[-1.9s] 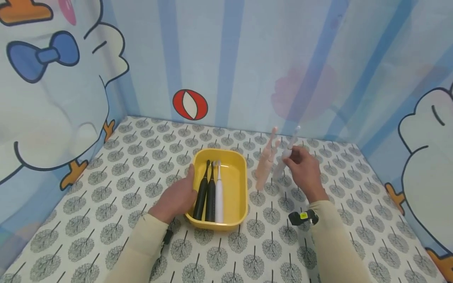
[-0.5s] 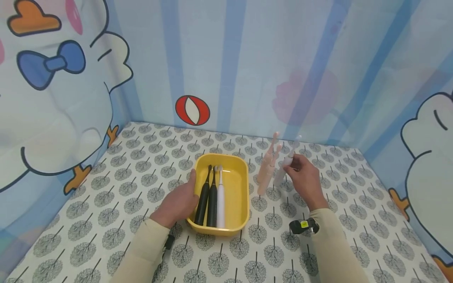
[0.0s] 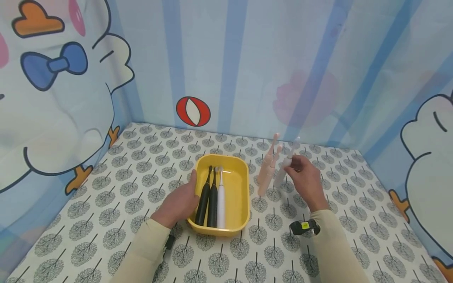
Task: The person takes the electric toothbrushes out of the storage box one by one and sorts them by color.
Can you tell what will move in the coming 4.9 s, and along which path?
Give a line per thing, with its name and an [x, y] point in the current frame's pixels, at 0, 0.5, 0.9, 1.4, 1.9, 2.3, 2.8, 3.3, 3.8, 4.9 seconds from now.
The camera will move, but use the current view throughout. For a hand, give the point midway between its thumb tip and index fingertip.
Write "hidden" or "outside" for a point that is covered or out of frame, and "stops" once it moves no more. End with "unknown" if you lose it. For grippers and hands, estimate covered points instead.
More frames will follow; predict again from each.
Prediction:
right hand: [282, 161] [290, 160] [290, 163] [272, 163] [246, 160] [230, 161] [221, 177] [221, 184] [221, 190] [224, 190]

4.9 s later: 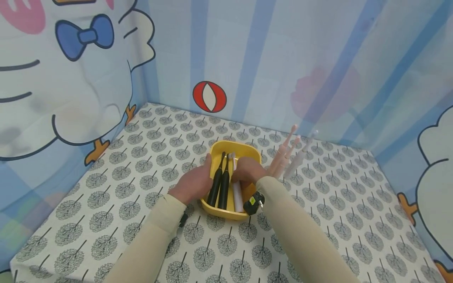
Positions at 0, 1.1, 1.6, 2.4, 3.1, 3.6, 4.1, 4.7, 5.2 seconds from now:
white electric toothbrush: [236, 184] [240, 174] [245, 165] [264, 156] [290, 164] [304, 164] stops
right hand: [235, 178] [238, 168] [243, 156] [259, 153] [284, 160] [297, 159] [296, 161] [292, 162] [292, 163]

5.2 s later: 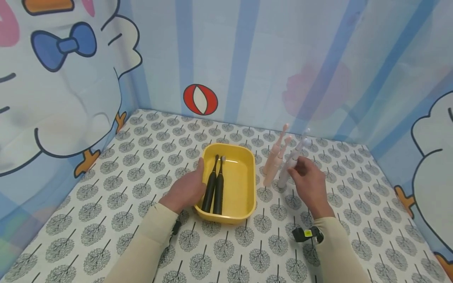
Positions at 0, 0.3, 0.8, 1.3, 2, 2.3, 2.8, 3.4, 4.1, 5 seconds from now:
right hand: [286, 162] [286, 163] [289, 162] [291, 163] [295, 164] [291, 164] [280, 162] [259, 155] [237, 155] [224, 173]

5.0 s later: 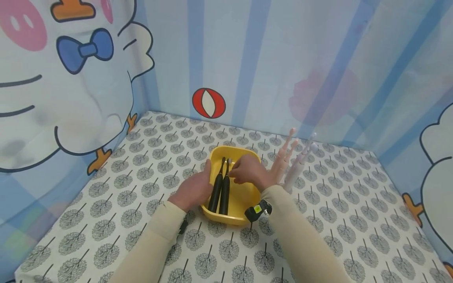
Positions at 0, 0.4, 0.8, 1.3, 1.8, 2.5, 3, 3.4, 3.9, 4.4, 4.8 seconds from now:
black electric toothbrush: [226, 186] [226, 186] [226, 187] [225, 188] [228, 188] [230, 188] [231, 185] [234, 178] [239, 169] [243, 163] [248, 162]
right hand: [231, 175] [229, 179] [227, 181] [224, 182] [225, 183] [228, 182] [230, 180] [234, 175] [237, 166] [241, 159] [246, 160]

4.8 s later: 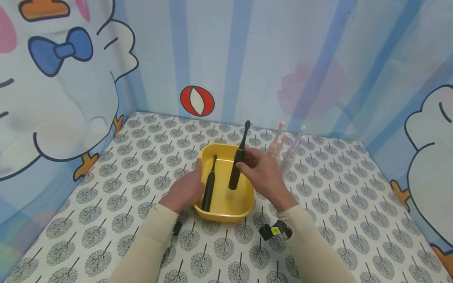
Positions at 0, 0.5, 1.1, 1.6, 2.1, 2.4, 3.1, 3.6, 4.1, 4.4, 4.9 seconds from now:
black electric toothbrush: [239, 159] [258, 156] [285, 159] [305, 160] [311, 155] [309, 154] [304, 157] stops
right hand: [237, 157] [255, 155] [280, 158] [297, 159] [303, 154] [303, 153] [299, 156] [300, 157] [306, 157] [313, 158] [272, 158]

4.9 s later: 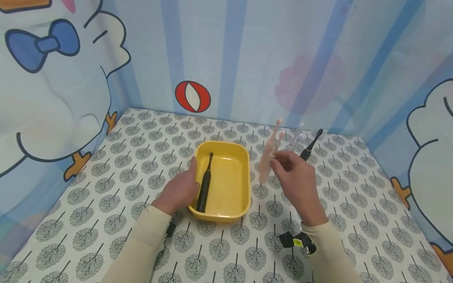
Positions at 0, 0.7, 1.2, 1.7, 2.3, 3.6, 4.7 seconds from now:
right hand: [269, 157] [221, 157] [215, 172] [208, 176] [206, 178] [209, 177] [210, 176]

